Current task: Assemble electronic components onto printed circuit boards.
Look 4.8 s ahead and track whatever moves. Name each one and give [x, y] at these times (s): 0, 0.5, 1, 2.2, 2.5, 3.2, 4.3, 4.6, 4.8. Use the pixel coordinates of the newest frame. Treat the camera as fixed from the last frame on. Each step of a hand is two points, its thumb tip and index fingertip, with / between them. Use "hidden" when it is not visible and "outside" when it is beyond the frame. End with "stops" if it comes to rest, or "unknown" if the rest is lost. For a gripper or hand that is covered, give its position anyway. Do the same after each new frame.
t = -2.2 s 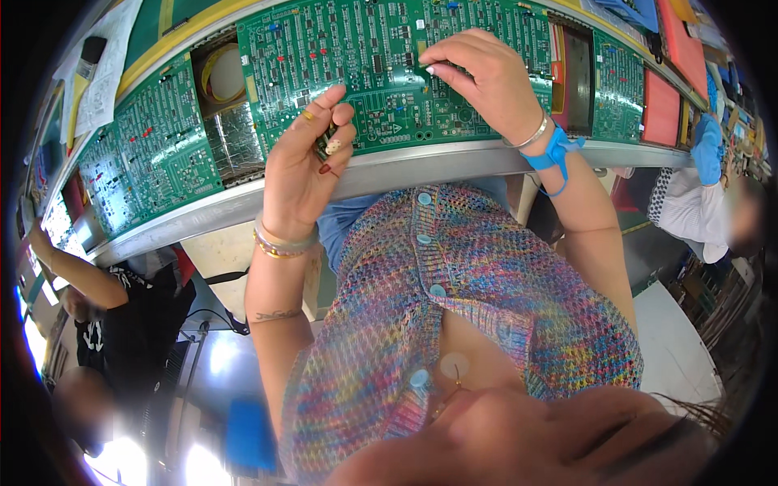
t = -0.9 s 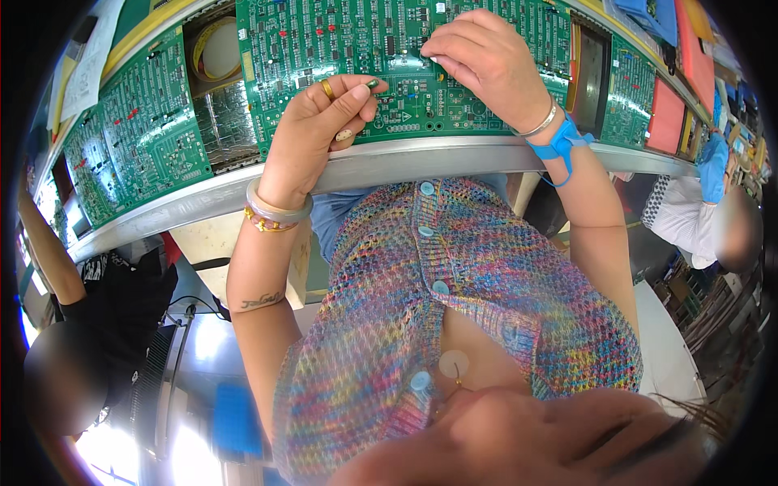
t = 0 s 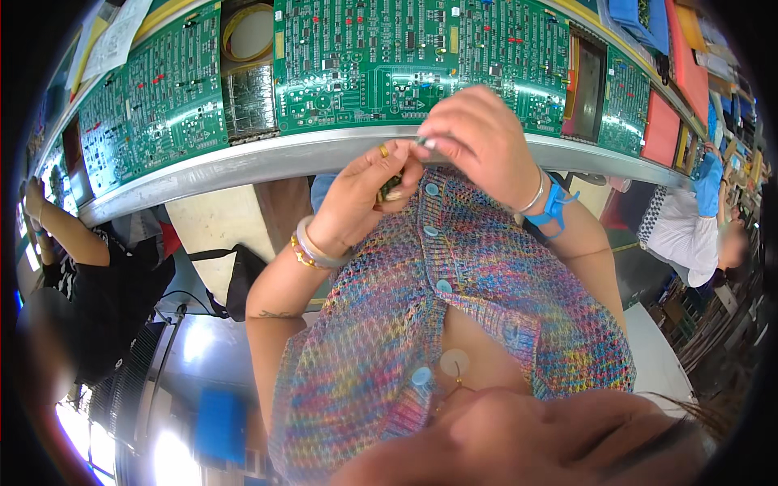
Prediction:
handful of small green capacitors: [389, 187] [383, 206] [375, 201] [355, 180] hidden hidden hidden outside hidden
small green capacitor: [421, 141] [405, 108] [405, 107] hidden hidden hidden hidden hidden hidden
small green capacitor: hidden hidden [384, 170] [366, 154] outside outside hidden hidden hidden
left hand: [400, 146]/[427, 155] [389, 163]/[420, 170] [369, 152]/[391, 192] [338, 131]/[359, 189] [312, 140]/[337, 136] [314, 150]/[303, 122] [533, 18]/[524, 20] outside [663, 25]/[672, 24]
right hand: [429, 145]/[431, 130] [412, 112]/[413, 102] [415, 111]/[410, 100] [377, 159]/[370, 141] outside outside [501, 186]/[495, 164] [687, 129]/[696, 117] [716, 84]/[724, 91]

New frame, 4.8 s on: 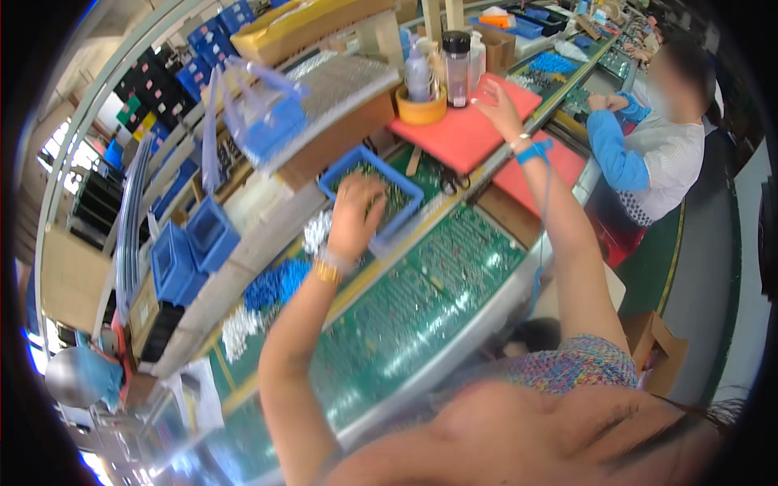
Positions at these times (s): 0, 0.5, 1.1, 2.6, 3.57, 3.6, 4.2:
clear drinking bottle: [458, 78] [459, 71] [557, 323] [589, 432] [630, 482] [635, 482] hidden
black bottle lid: [456, 41] [461, 38] [601, 323] [295, 396] [285, 407] [286, 404] [298, 396]
left hand: [381, 205]/[380, 192] [275, 334]/[277, 327] [463, 378]/[588, 280] [262, 411]/[287, 370] [261, 414]/[277, 385] [261, 412]/[278, 384] [275, 396]/[289, 373]
right hand: [472, 100]/[485, 80] [446, 67]/[469, 55] [511, 354]/[501, 269] [545, 435]/[576, 407] [562, 454]/[612, 458] [564, 453]/[614, 458] [584, 463]/[640, 478]

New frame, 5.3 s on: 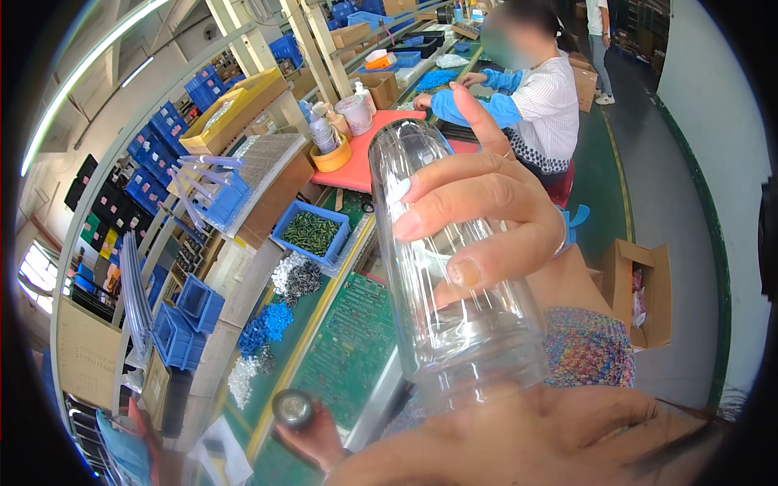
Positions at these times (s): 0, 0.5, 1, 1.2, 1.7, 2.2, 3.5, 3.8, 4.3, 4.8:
clear drinking bottle: [455, 270] [449, 280] [417, 293] [425, 288] [427, 261] [394, 167] hidden hidden hidden hidden
black bottle lid: [293, 408] [300, 407] [342, 318] [387, 286] [408, 254] [388, 126] hidden hidden hidden hidden
green circuit board panel: [346, 355] [346, 355] [346, 355] [346, 355] [346, 355] [346, 355] [357, 347] [359, 327] [359, 321] [400, 272]
green circuit board panel: hidden hidden [274, 461] [274, 461] [274, 461] [274, 461] [274, 461] [274, 461] [274, 461] outside
left hand: [278, 421]/[284, 398] [284, 418]/[290, 398] [374, 344]/[315, 293] [429, 303]/[373, 250] [438, 260]/[389, 218] [356, 284]/[305, 257] [339, 414]/[342, 426] [351, 390]/[349, 401] [300, 449]/[282, 443] outside
right hand: [425, 299]/[453, 280] [432, 300]/[429, 263] [436, 326]/[401, 267] [433, 323]/[406, 267] [424, 298]/[402, 251] [390, 178]/[387, 150] [433, 224]/[412, 212] [413, 407]/[394, 408] [380, 414]/[359, 405] [408, 317]/[398, 306]

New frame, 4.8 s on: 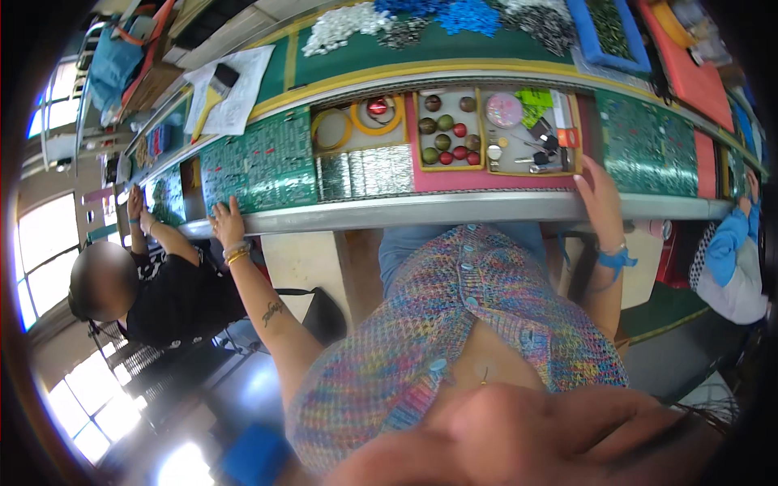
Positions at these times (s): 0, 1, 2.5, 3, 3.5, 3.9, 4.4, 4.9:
green circuit board panel: [253, 168] [430, 134] [468, 140] stops
left hand: [230, 207]/[224, 198] [300, 88]/[300, 81] [504, 132]/[521, 132] [502, 132]/[520, 132] [504, 132]/[520, 132] [507, 132]/[518, 134] [488, 114]/[511, 106] [302, 94]/[299, 84]
right hand: [578, 178]/[582, 157] [497, 205]/[490, 193] unknown

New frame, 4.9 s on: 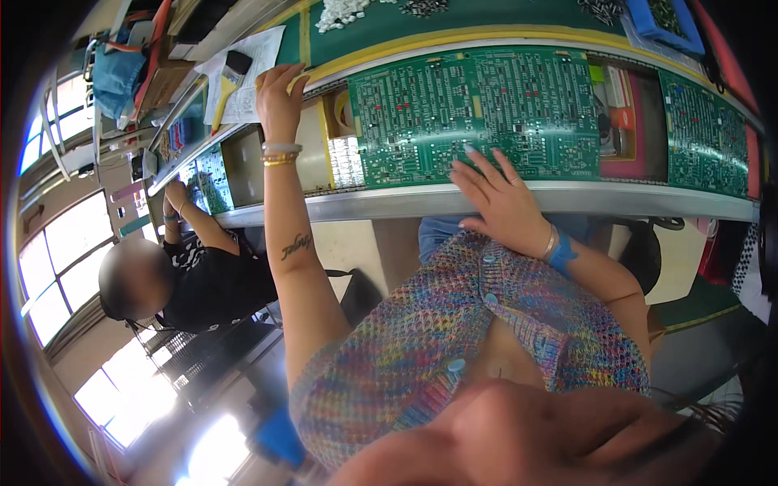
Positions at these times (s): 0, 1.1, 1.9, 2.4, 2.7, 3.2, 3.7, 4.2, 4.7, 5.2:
green circuit board panel: [480, 118] [480, 118] [480, 118] [485, 103] [487, 103] [474, 106] stops
left hand: [307, 77]/[302, 68] [436, 115]/[456, 109] [441, 121]/[463, 114] [401, 111]/[428, 89] [392, 108]/[415, 87] outside [447, 39]/[450, 31] [417, 142]/[420, 131] [414, 144]/[414, 137] [432, 140]/[430, 132]
right hand: [467, 226]/[454, 174] [477, 237]/[474, 187] [483, 240]/[479, 189] [565, 182]/[577, 141] [604, 140]/[620, 111] outside [521, 19]/[521, 16] [570, 132]/[572, 126] [568, 139]/[567, 134] [539, 190]/[532, 179]

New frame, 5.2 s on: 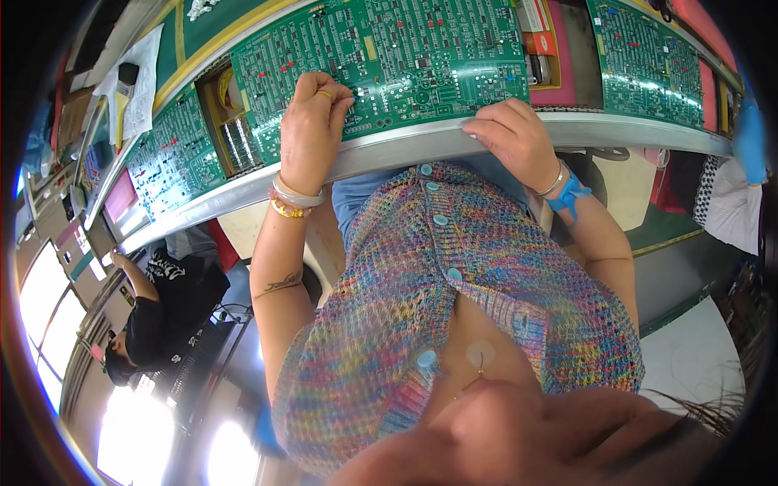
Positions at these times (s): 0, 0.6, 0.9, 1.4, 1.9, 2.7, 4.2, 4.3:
small black component: hidden hidden hidden hidden outside [526, 92] hidden hidden
left hand: [350, 101]/[346, 92] [354, 108]/[348, 101] outside outside outside [359, 67]/[364, 53] [362, 126]/[367, 114] [362, 125]/[367, 113]
right hand: [481, 138]/[473, 128] [487, 123]/[486, 112] outside outside outside [535, 97]/[532, 90] [483, 147]/[476, 136] [483, 147]/[476, 137]

